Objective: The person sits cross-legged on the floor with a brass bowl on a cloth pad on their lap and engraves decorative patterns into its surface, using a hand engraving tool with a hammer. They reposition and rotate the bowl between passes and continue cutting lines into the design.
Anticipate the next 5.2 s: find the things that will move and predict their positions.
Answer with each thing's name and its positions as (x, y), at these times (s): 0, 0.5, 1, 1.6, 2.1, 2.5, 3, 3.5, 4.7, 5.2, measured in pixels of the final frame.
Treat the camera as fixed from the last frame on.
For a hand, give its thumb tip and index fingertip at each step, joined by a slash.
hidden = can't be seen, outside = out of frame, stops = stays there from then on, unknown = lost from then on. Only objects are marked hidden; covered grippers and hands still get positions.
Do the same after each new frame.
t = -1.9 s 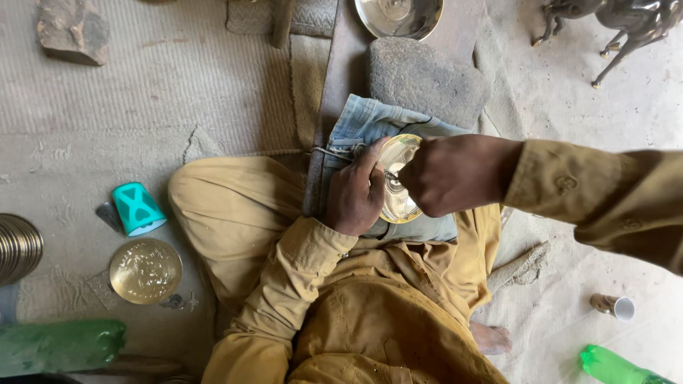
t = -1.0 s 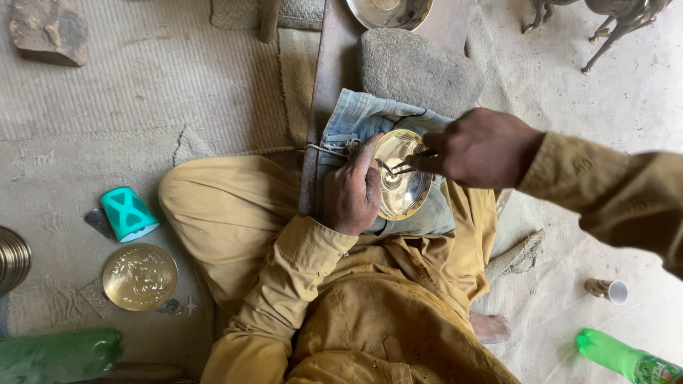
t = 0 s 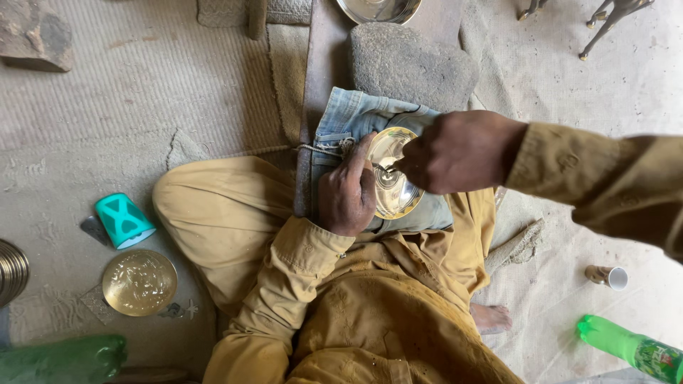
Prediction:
metal divider compass: (392, 169) (420, 168) (414, 180) (402, 191) (408, 193) (374, 165) (432, 206) (408, 242) (396, 226) (425, 196)
left hand: (367, 166)/(370, 132) (370, 170)/(371, 135) (373, 169)/(373, 133) (375, 173)/(372, 138) (369, 171)/(370, 138) (361, 167)/(361, 132) (352, 184)/(348, 154) (401, 240)/(414, 222) (384, 225)/(400, 210) (397, 187)/(353, 129)
right hand: (431, 159)/(420, 155) (429, 179)/(415, 169) (417, 191)/(415, 184) (396, 204)/(400, 212) (409, 204)/(399, 192) (410, 166)/(412, 157) (426, 222)/(431, 187) (394, 250)/(390, 230) (389, 231)/(388, 214) (429, 212)/(425, 185)

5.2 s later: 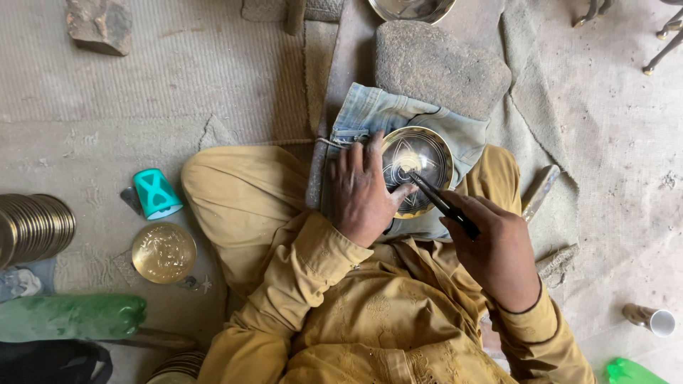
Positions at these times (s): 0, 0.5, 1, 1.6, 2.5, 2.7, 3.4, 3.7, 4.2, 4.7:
engraved brass bowl: (411, 171) (415, 169) (416, 166) (416, 168) (420, 170) (420, 169) (420, 172) (405, 173) (384, 162) (386, 163)
metal divider compass: (443, 203) (437, 197) (436, 193) (421, 164) (440, 177) (431, 181) (432, 177) (392, 159) (522, 180) (513, 194)
left hand: (416, 191)/(377, 128) (414, 183)/(388, 127) (415, 180)/(389, 129) (392, 164)/(399, 123) (396, 166)/(401, 127) (395, 168)/(400, 127) (394, 171)/(399, 130) (382, 167)/(390, 127) (346, 150)/(345, 123) (396, 259)/(411, 246)
right hand: (445, 220)/(443, 192) (436, 213)/(439, 188) (435, 209)/(439, 187) (456, 173)/(454, 171) (447, 191)/(448, 183) (432, 194)/(427, 186) (454, 190)/(433, 178) (429, 169)/(444, 153) (500, 180)/(514, 186) (514, 187)/(511, 186)

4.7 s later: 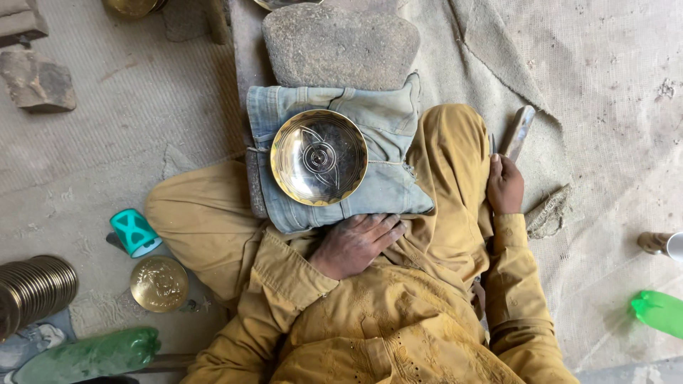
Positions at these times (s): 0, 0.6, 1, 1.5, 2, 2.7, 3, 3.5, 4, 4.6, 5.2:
engraved brass bowl: (319, 157) (319, 157) (319, 157) (319, 157) (332, 168) (342, 190) stops
red-handled engraving tool: hidden hidden hidden (509, 137) (392, 174) (399, 152) (397, 172) (395, 179) (380, 182) stops
left hand: (385, 241)/(398, 225) (377, 246)/(380, 211) (350, 253)/(351, 226) (262, 193)/(256, 180) (314, 152)/(308, 144) (335, 160)/(331, 143) (335, 162)/(335, 141) (336, 166)/(337, 146) stops
right hand: (491, 139)/(491, 138) (452, 123)/(452, 104) (384, 121)/(383, 107) (506, 107)/(484, 108) (401, 145)/(375, 172) (381, 153)/(381, 143) (378, 170)/(382, 163) (377, 175)/(384, 171) (364, 177)/(366, 172) (363, 178)/(368, 173) (361, 182)/(366, 176)

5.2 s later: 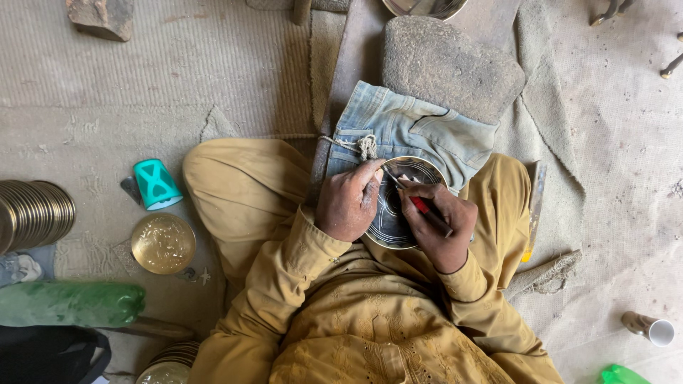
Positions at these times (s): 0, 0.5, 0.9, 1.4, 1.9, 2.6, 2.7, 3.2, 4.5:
red-handled engraving tool: (419, 204) (421, 206) (442, 191) (442, 186) (443, 179) (443, 185) (442, 185) (449, 188) (444, 184)
left hand: (381, 173)/(384, 158) (381, 171)/(385, 156) (391, 166)/(397, 148) stops
right hand: (403, 197)/(410, 193) (404, 202)/(407, 194) (425, 185)/(427, 175) (428, 182)/(430, 171) (430, 182)/(431, 169) (431, 187)/(436, 174) (432, 187)/(437, 175) (432, 190)/(438, 177) (427, 185)/(432, 173)

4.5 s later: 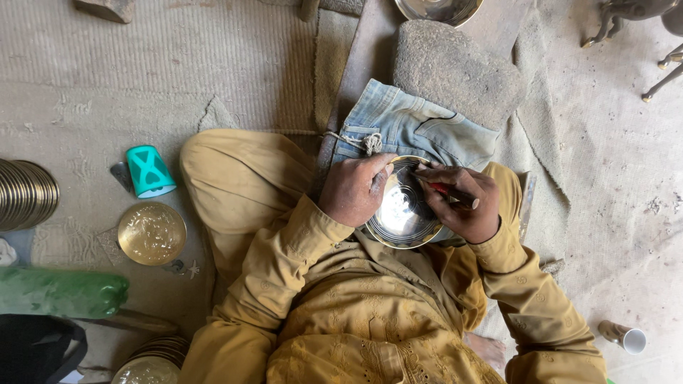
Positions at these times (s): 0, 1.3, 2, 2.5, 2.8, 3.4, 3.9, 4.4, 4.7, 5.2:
engraved brass bowl: (406, 203) (413, 193) (411, 194) (412, 194) (412, 193) (411, 193) (409, 179) (410, 189) (409, 194) (407, 194)
red-handled engraving tool: (441, 188) (423, 199) (424, 197) (424, 200) (426, 200) (425, 197) (465, 216) (455, 181) (425, 200) (425, 194)
left hand: (391, 168)/(397, 153) (385, 176)/(382, 162) (384, 178)/(381, 166) (383, 178)/(380, 166) (383, 177)/(380, 166) (383, 177)/(380, 165) (377, 178)/(373, 160) (390, 179)/(384, 149) (392, 180)/(389, 154) (390, 180)/(385, 154)
right hand: (424, 188)/(430, 176) (406, 188)/(416, 191) (406, 190)/(416, 189) (406, 195)/(410, 188) (409, 200)/(411, 194) (406, 194)/(413, 191) (447, 199)/(455, 206) (433, 173)/(444, 174) (411, 191)/(419, 189) (408, 183)/(420, 183)

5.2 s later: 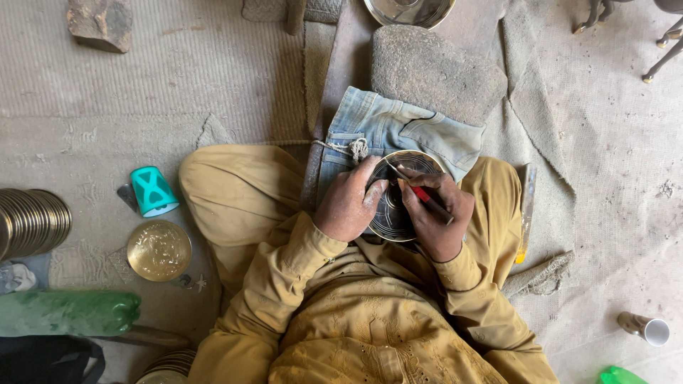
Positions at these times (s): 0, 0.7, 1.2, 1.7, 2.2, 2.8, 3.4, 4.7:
red-handled engraving tool: (420, 194) (422, 195) (420, 198) (430, 196) (434, 193) (434, 184) stops
left hand: (385, 183)/(379, 157) (386, 182)/(381, 157) (385, 184)/(381, 155) (389, 182)/(387, 151) (392, 176)/(397, 150) stops
right hand: (403, 185)/(414, 184) (403, 188)/(411, 186) (402, 194)/(408, 191) (412, 193)/(416, 187) (415, 184)/(420, 176) (415, 180)/(426, 171) stops

